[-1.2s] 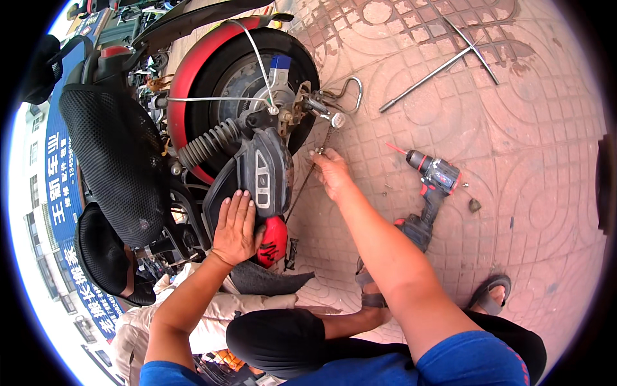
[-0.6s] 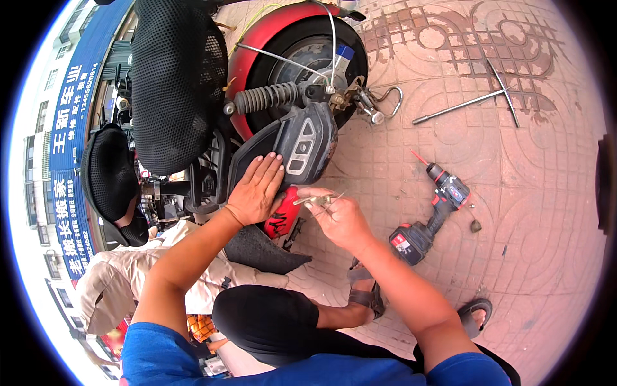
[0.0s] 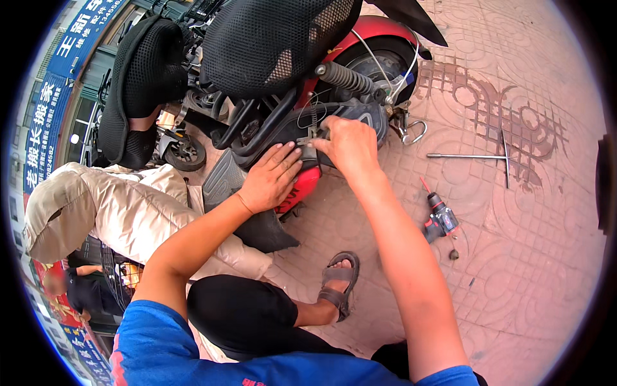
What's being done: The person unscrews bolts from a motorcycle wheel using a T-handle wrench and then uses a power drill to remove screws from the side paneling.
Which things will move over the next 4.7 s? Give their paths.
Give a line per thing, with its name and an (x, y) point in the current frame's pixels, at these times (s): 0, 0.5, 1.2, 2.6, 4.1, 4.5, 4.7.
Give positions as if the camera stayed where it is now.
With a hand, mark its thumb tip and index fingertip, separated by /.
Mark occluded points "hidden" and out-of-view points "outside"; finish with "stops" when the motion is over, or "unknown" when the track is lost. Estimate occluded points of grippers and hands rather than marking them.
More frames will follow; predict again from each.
thin metal brake rod with fittings: (312, 135) (303, 143) (339, 199) (326, 247) (322, 237) stops
left hand: (293, 183)/(303, 163) (299, 193)/(307, 176) (302, 239)/(311, 221) (298, 226)/(295, 234) (359, 133)/(376, 123) (352, 129)/(367, 119) (350, 129)/(366, 119)
right hand: (317, 144)/(328, 136) (308, 154)/(316, 151) (339, 210)/(349, 206) (328, 248)/(324, 251) (398, 234)/(399, 232) (473, 162)/(473, 154) (479, 165)/(476, 158)

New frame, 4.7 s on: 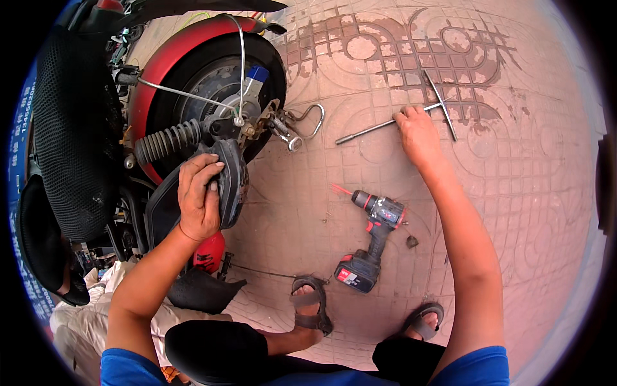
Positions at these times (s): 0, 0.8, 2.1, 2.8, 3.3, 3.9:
metal T-handle wrench: (399, 119) (409, 205) (420, 238) stops
black and red cordless drill: (377, 236) (384, 250) (394, 287) stops
left hand: (211, 183)/(218, 165) (210, 183)/(218, 161) (209, 189)/(216, 168) (209, 199)/(212, 178) (210, 195)/(212, 173) (218, 188)/(225, 165)
right hand: (406, 124)/(401, 117) (380, 224)/(389, 207) (355, 250)/(351, 230) (392, 173)/(397, 140) (393, 166)/(395, 142) (465, 202)/(471, 187)

